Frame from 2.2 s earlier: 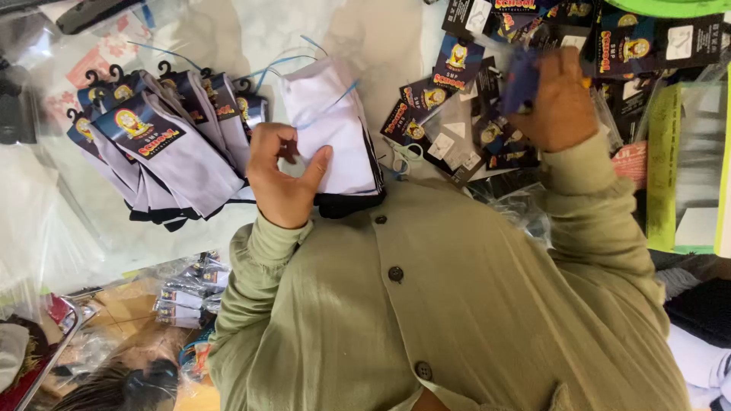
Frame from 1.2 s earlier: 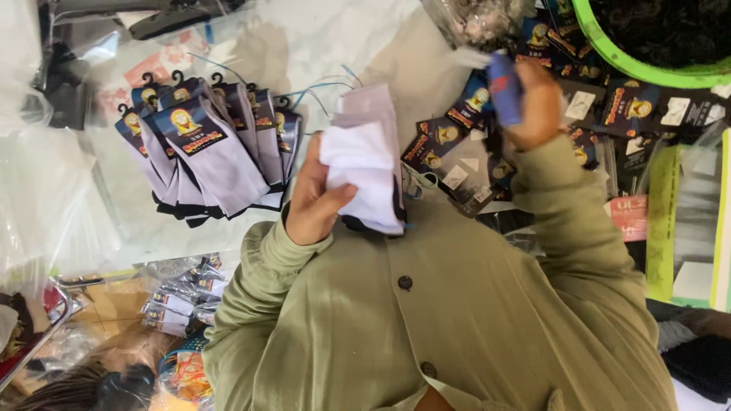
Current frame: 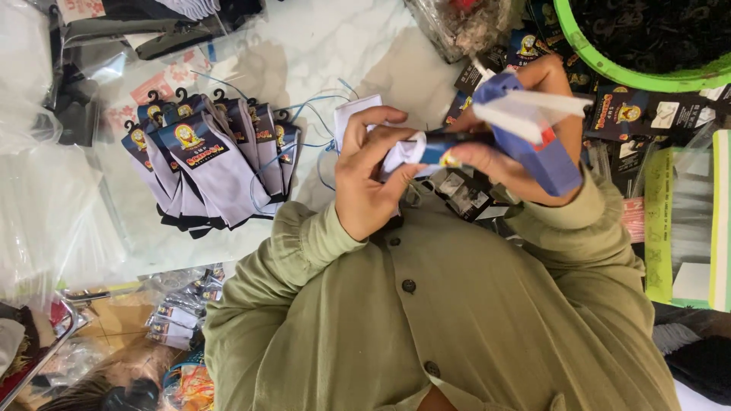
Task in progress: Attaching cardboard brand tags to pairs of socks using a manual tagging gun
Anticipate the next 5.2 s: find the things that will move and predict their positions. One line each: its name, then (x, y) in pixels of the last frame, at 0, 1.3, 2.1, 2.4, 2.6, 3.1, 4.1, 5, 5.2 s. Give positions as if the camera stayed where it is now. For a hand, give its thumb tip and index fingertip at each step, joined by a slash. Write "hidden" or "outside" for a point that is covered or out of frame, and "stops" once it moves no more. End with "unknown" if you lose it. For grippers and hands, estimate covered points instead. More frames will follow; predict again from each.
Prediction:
blue tagging gun: (531, 137) (449, 161) (460, 163) (576, 129) (521, 113) (498, 95) (585, 90) (472, 127) (470, 136)
white and black sock pair: (402, 154) (361, 153) (412, 178) (274, 192) (282, 180) (271, 177) stops
white and black sock pair: hidden hidden hidden (366, 165) (366, 165) (374, 165) (368, 156) (391, 171) (376, 162)
dark cardboard brand tag with hook: (440, 152) (405, 100) (389, 115) (240, 128) (266, 139) stops
dark cardboard brand tag with hook: hidden hidden hidden hidden hidden hidden (514, 76) (418, 161) (408, 150)
white plastic fastener strip: (531, 112) (399, 146) (409, 141) hidden hidden hidden (607, 38) (425, 111) (447, 115)
left hand: (422, 158)/(415, 132) (403, 166)/(376, 114) (386, 161)/(391, 152) (228, 153)/(195, 125) (255, 157)/(224, 129) (365, 163)/(344, 156) (368, 183)/(351, 168) (396, 177)/(381, 144) (379, 156)/(367, 128)
right hand: (462, 158)/(481, 100) (416, 160)/(426, 150) (437, 178)/(433, 179) (527, 128)/(529, 124) (507, 114)/(521, 115) (501, 93)/(502, 85) (513, 84)/(527, 79) (412, 161)/(439, 103) (405, 165)/(432, 106)

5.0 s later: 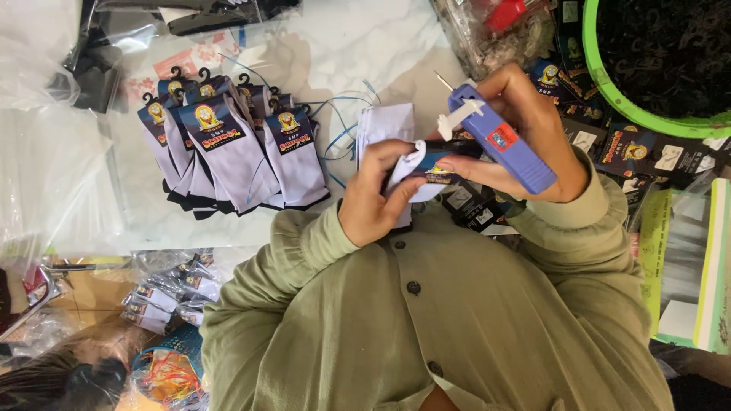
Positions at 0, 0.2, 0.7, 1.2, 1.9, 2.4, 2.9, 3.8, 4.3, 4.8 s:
blue tagging gun: (503, 139) (500, 147) (447, 166) (444, 171) (456, 159) (487, 141) (628, 166) (485, 120) (576, 127) (488, 160)
white and black sock pair: (409, 174) (397, 163) (381, 154) (378, 154) (389, 172) (399, 207) (329, 186) (321, 150) stops
white and black sock pair: (383, 128) (383, 128) (383, 128) (383, 128) (383, 128) (383, 128) (383, 128) (397, 164) (394, 165) (409, 192)
dark cardboard brand tag with hook: (440, 167) (432, 155) (379, 104) (382, 118) (379, 119) (414, 188) (322, 152) (332, 119) stops
dark cardboard brand tag with hook: hidden hidden hidden hidden hidden hidden hidden hidden (507, 120) (427, 148)
white plastic fastener strip: (459, 118) (480, 124) (389, 152) (387, 161) (412, 139) (439, 127) (615, 130) (596, 106) (586, 95) (465, 167)
left hand: (416, 180)/(405, 146) (405, 157)/(396, 128) (382, 136)/(368, 115) (413, 165)/(404, 137) (389, 156)/(395, 133) (397, 205)/(408, 159) (318, 175)/(278, 117) (394, 172)/(378, 151) (397, 172)/(386, 139) (414, 181)/(425, 148)
right hand: (439, 165)/(474, 112) (431, 167)/(466, 114) (416, 156)/(430, 155) (407, 167)/(421, 162) (427, 173)/(429, 187) (440, 140)/(440, 116) (554, 139)/(567, 124) (474, 132)/(502, 100) (534, 98)/(543, 93) (431, 165)/(438, 129)

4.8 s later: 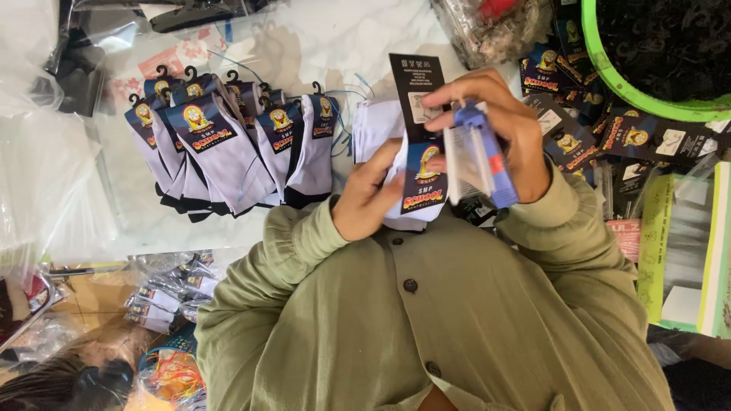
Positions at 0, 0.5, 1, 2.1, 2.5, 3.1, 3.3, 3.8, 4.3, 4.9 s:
blue tagging gun: (485, 154) (507, 151) (449, 175) (441, 169) (438, 158) (580, 147) (481, 154) (571, 151) (567, 170) (465, 125)
white and black sock pair: (405, 188) (402, 161) (381, 151) (378, 157) (382, 172) (313, 157) (317, 156) (324, 146) stops
white and black sock pair: (375, 128) (375, 128) (375, 128) (375, 128) (375, 128) (375, 128) (375, 128) (375, 128) (422, 142) (405, 148)
dark cardboard brand tag with hook: (423, 143) (435, 155) (379, 109) (375, 125) (372, 129) (300, 116) (303, 115) (340, 111) stops
white plastic fastener strip: (463, 162) (485, 136) (394, 165) (391, 171) (395, 144) (537, 107) (442, 127) (483, 133) (522, 138) (440, 101)
left hand: (410, 177)/(421, 143) (416, 165)/(401, 127) (384, 142)/(373, 119) (397, 164)/(406, 150) (390, 162)/(390, 145) (294, 131)/(261, 93) (305, 125)/(273, 97) (382, 161)/(360, 151) (377, 161)/(362, 161) (383, 170)/(364, 162)
right hand: (427, 161)/(433, 124) (443, 167)/(488, 113) (420, 160)/(437, 157) (416, 169)/(416, 171) (409, 163)/(414, 185) (526, 152)/(544, 145) (461, 164)/(471, 147) (522, 143)/(538, 135) (567, 181)/(584, 166) (452, 131)/(475, 116)

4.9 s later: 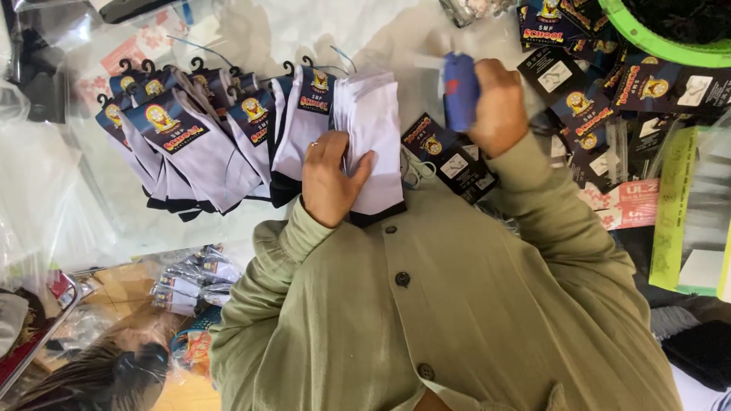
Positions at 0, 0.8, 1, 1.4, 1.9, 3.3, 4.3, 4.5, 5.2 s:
blue tagging gun: (459, 91) (516, 77) (544, 145) (465, 140) (477, 133) (438, 144) (473, 132) (468, 156) (411, 155)
white and black sock pair: (371, 143) (376, 165) (401, 165) (392, 175) (379, 156) (362, 159) (286, 155) (298, 149) (349, 155)
dark cardboard brand tag with hook: hidden (467, 106) (466, 127) (421, 169) (401, 133) (362, 120) (269, 106) (292, 105) (360, 110)
white plastic fastener strip: (429, 66) (495, 22) (523, 129) (416, 126) (450, 106) (396, 134) (434, 103) (428, 141) (356, 139)
left hand: (370, 152)/(348, 146) (366, 155)/(369, 125) (396, 165)/(393, 136) (393, 186)/(405, 137) (388, 152)/(378, 134) (387, 147)/(393, 133) (270, 124)/(216, 87) (296, 129)/(267, 103) (358, 143)/(344, 135)
right hand: (445, 99)/(469, 79) (479, 86)/(483, 70) (478, 126)/(480, 109) (410, 163)/(425, 111) (422, 141)/(456, 106) (402, 149)/(410, 165) (444, 138)/(451, 131) (426, 168)/(416, 149) (377, 157)/(393, 158)

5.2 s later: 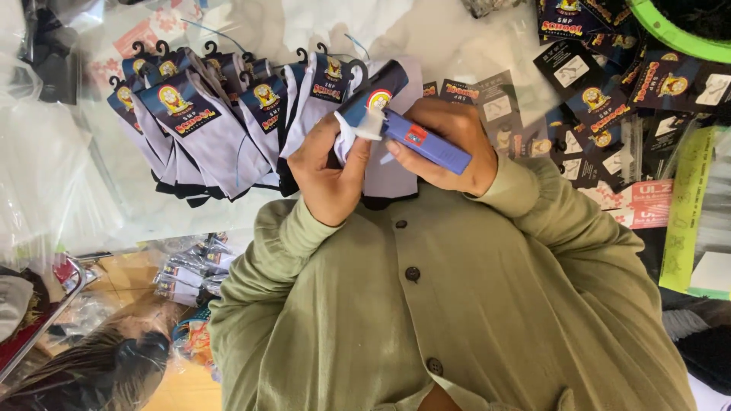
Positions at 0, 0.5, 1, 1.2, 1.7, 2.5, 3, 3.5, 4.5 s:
blue tagging gun: (425, 142) (423, 146) (429, 149) (477, 148) (544, 137) (487, 143) (485, 160) (493, 155) (495, 157)
white and black sock pair: (363, 137) (345, 147) (336, 144) (335, 142) hidden hidden hidden hidden hidden
dark cardboard brand tag with hook: (375, 95) (349, 110) (347, 100) (291, 94) hidden hidden hidden hidden hidden
white plastic fastener strip: (370, 123) (362, 153) (363, 136) (427, 138) (625, 79) (692, 120) (485, 101) (510, 101) (519, 109)
left hand: (371, 129)/(357, 120) (373, 144)/(376, 130) (352, 141)/(360, 129) (308, 141)/(323, 141) (501, 199)/(514, 123) (489, 188)/(477, 175) (487, 195)/(466, 174) (489, 192)/(462, 175) (495, 195)/(468, 179)
right hand: (390, 142)/(406, 144) (393, 153)/(402, 159) (408, 180)/(403, 133) (449, 164)/(448, 121) (548, 158)/(589, 97) (688, 107)/(685, 116) (490, 140)/(493, 124) (492, 148)/(497, 120) (519, 134)/(513, 127)

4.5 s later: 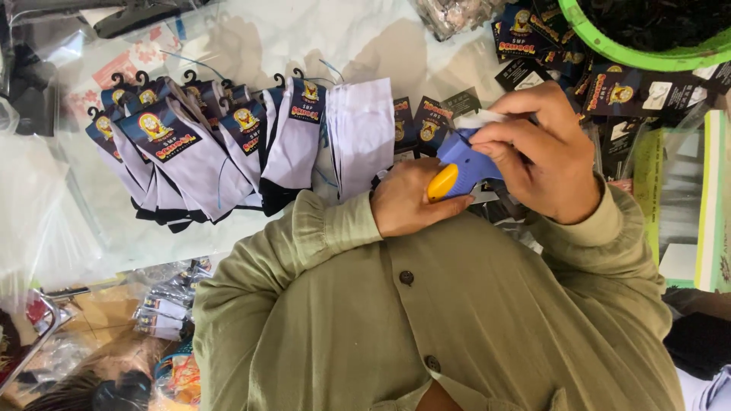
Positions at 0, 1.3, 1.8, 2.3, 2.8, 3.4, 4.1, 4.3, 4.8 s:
blue tagging gun: (466, 166) (480, 177) (491, 184) (472, 174) (483, 187) (462, 175) (468, 182) (463, 185) (474, 194)
white plastic fastener strip: (480, 120) (504, 144) (524, 145) (495, 136) (491, 149) (492, 137) (479, 151) (483, 149) (468, 159)
left hand: (469, 200)/(444, 187) (484, 217)/(462, 200) (483, 220)/(450, 206) (482, 204)/(452, 194) (483, 214)/(443, 203) (478, 201)/(450, 193) (476, 211)/(452, 198) (479, 212)/(461, 197) (479, 216)/(443, 207)
right hand: (482, 142)/(476, 136) (490, 171)/(494, 157) (524, 158)/(514, 157) (491, 158)/(485, 148) (519, 157)/(493, 157) (483, 156)/(483, 148) (488, 167)/(479, 160) (478, 181)/(472, 160) (493, 171)/(479, 164)

